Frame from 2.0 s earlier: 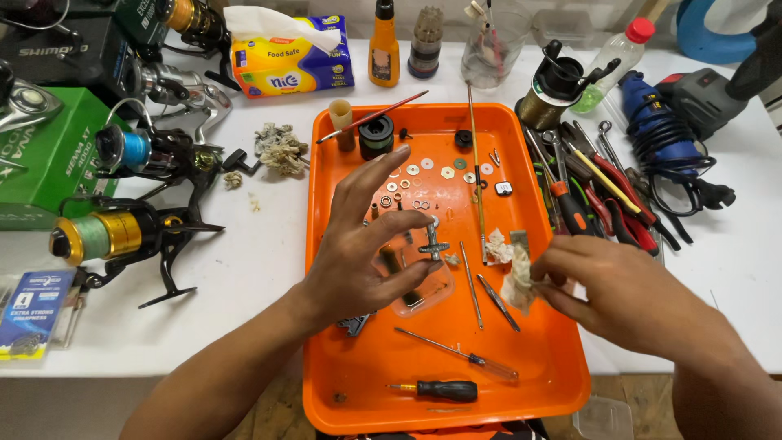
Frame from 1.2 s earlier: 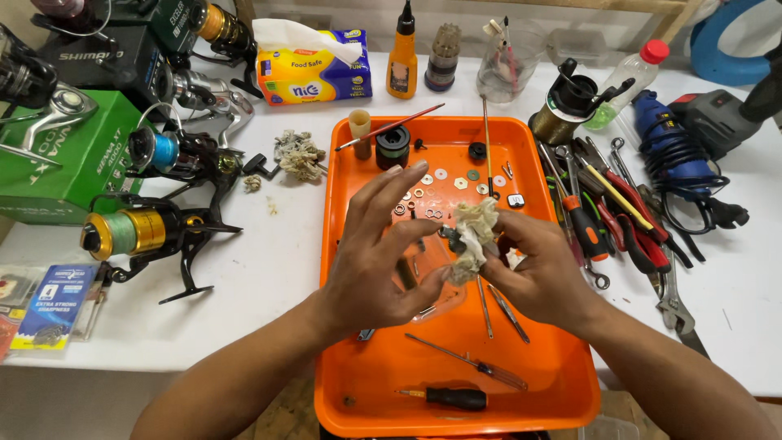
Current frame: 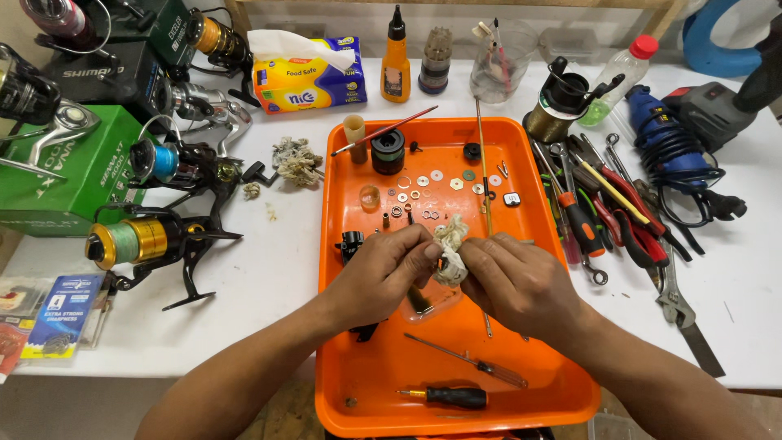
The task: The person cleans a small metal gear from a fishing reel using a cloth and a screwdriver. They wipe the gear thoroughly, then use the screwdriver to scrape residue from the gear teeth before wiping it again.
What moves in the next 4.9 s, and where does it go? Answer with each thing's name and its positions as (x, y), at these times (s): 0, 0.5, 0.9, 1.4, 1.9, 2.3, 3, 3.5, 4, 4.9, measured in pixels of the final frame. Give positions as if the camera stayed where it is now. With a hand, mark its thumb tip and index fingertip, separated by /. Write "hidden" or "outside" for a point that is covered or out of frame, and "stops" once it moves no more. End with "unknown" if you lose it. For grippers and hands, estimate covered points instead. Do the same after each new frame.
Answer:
small metal gear with shaft: (437, 262) hidden hidden hidden hidden hidden (445, 277) (454, 284) (463, 293) (472, 259)
stained white wiping cloth: (451, 251) (461, 268) (466, 276) (452, 272) (472, 280) (463, 283) (474, 265) (453, 282) (472, 276) (473, 285)
left hand: (437, 245)/(433, 271) (454, 275)/(451, 266) (460, 280)/(446, 272) (448, 253)/(428, 292) (471, 292)/(449, 284) (458, 283)/(441, 297) (455, 281)/(454, 274) (453, 280)/(433, 275) (461, 283)/(453, 282) (464, 307)/(463, 255)
right hand: (456, 262)/(456, 252) (477, 267)/(457, 264) (475, 265)/(454, 270) (451, 288)/(474, 284) (472, 267)/(482, 296) (465, 291)/(465, 283) (489, 243)/(462, 262) (462, 274)/(451, 256) (467, 256)/(460, 262) (475, 259)/(484, 272)

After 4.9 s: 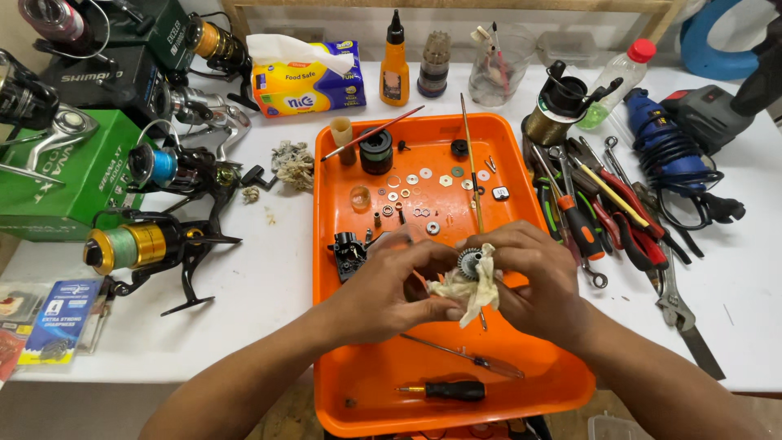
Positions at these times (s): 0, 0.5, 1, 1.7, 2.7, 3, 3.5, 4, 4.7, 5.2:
small metal gear with shaft: (470, 262) (463, 271) (462, 276) (449, 267) (438, 249) (438, 255) (450, 263) (446, 258) (439, 269) hidden
stained white wiping cloth: (472, 288) (464, 288) (466, 300) (468, 287) (464, 252) (453, 259) (462, 276) (474, 231) (453, 253) (453, 249)
left hand: (462, 311)/(461, 258) (446, 287)/(449, 281) (420, 247)/(456, 267) (446, 287)/(461, 249) (441, 268)/(437, 231) (442, 275)/(441, 241) (451, 275)/(462, 250) (445, 271)/(451, 235) (446, 286)/(446, 258) (444, 273)/(445, 250)
right hand: (473, 262)/(482, 275) (466, 272)/(476, 276) (485, 283)/(480, 282) (479, 265)/(466, 276) (472, 243)/(465, 236) (457, 258)/(455, 244) (474, 263)/(470, 267) (489, 231)/(481, 214) (461, 271)/(453, 266) (461, 264)/(450, 260)

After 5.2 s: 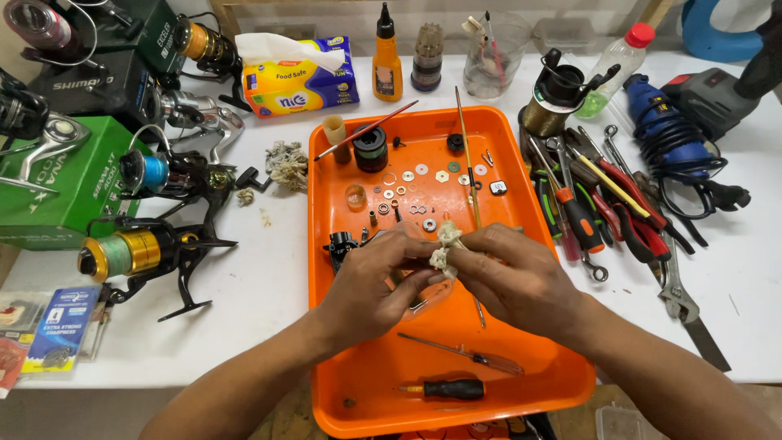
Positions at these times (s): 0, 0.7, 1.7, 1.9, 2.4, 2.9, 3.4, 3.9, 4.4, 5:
left hand: (438, 272)/(439, 248) (437, 275)/(437, 252) (447, 289)/(447, 263) (448, 283)/(449, 258) (450, 290)/(445, 255) (444, 277)/(447, 250) (450, 291)/(449, 265) (450, 287)/(449, 256) (441, 277)/(441, 265) (444, 283)/(445, 252)
right hand: (454, 263)/(443, 259) (454, 260)/(442, 260) (462, 274)/(454, 279) (457, 268)/(448, 270) (458, 269)/(450, 272) (459, 261)/(446, 264) (455, 272)/(448, 274) stops

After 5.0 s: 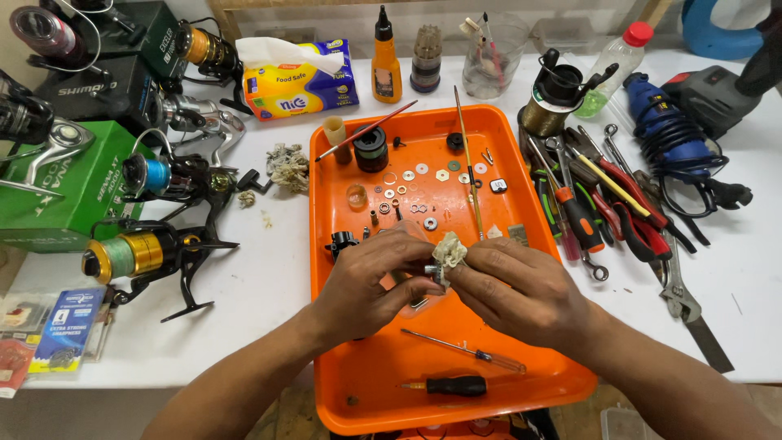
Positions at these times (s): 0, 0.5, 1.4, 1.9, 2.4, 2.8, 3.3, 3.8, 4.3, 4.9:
small metal gear with shaft: (437, 271) (439, 272) (437, 263) (432, 254) (439, 262) (428, 252) (434, 271) (429, 259) (440, 267) (444, 264)
stained white wiping cloth: (450, 253) (448, 255) (460, 256) (462, 260) (454, 274) (447, 240) (464, 259) (495, 298) (483, 285) (490, 284)
left hand: (442, 283)/(443, 252) (444, 282)/(446, 258) (429, 263)/(439, 247) (422, 252)/(434, 249) (439, 272)/(440, 245) (418, 249)/(431, 235) (421, 262)/(440, 238) (413, 250)/(433, 238) (424, 260)/(447, 252) (426, 267)/(446, 248)
right hand: (451, 270)/(444, 274) (459, 276)/(450, 283) (473, 267)/(475, 272) (476, 268)/(474, 263) (461, 264)/(451, 258) (459, 256)/(454, 257) (477, 252)/(483, 248) (487, 254)/(474, 270) (447, 278)/(451, 270) (490, 240)/(478, 240)

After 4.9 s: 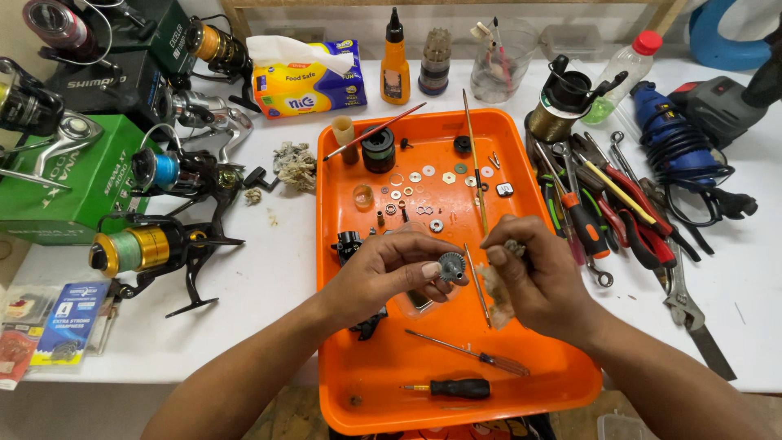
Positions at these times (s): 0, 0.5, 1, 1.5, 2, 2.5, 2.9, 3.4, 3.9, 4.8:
small metal gear with shaft: (452, 266) (453, 277) (446, 273) (441, 263) (445, 276) (448, 283) (446, 272) hidden hidden (439, 273)
stained white wiping cloth: (499, 287) (480, 273) (471, 282) (465, 281) (467, 288) (466, 295) (462, 285) (454, 270) (452, 276) (469, 258)
left hand: (434, 269)/(453, 251) (437, 272)/(455, 260) (438, 266)/(452, 256) (452, 280)/(448, 249) (458, 289)/(452, 267) (459, 298)/(459, 272) (455, 290)/(455, 264) (449, 282)/(454, 262) (448, 270)/(444, 264) (457, 290)/(450, 262)
right hand: (499, 244)/(487, 243) (472, 266)/(483, 242) (467, 269)/(459, 263) (463, 266)/(459, 251) (460, 267)/(457, 270) (457, 279)/(452, 279) (462, 279)/(460, 263) (441, 284)/(437, 283) (446, 278)/(453, 269) (467, 255)/(472, 254)

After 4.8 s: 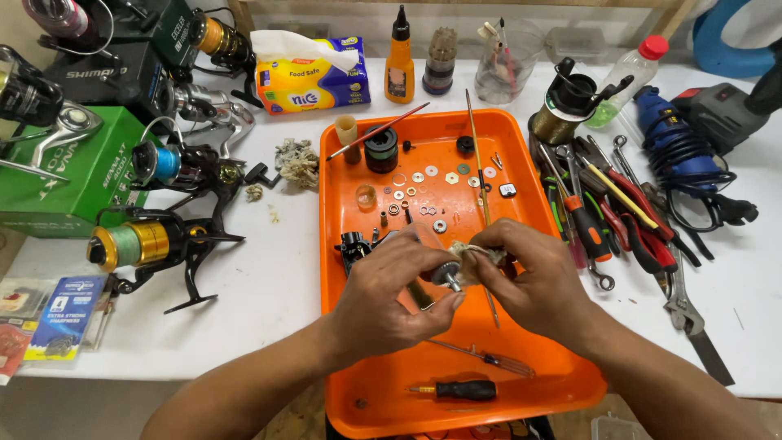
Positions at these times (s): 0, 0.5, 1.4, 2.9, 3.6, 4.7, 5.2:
small metal gear with shaft: (446, 273) (445, 267) (443, 270) (440, 254) (445, 272) (445, 257) (459, 259)
stained white wiping cloth: (474, 258) (484, 275) (470, 285) (479, 270) (476, 278) (477, 263) (482, 281)
left hand: (464, 289)/(457, 261) (455, 285)/(457, 257) (457, 289)/(457, 259) (441, 275)/(441, 242) (463, 287)/(460, 260) (444, 272)/(454, 228) (450, 283)/(455, 248)
right hand: (472, 255)/(477, 255) (479, 261)/(474, 255) (469, 273)/(453, 275) (483, 266)/(477, 244) (471, 274)/(467, 256) (473, 268)/(464, 240) (467, 273)/(473, 268)

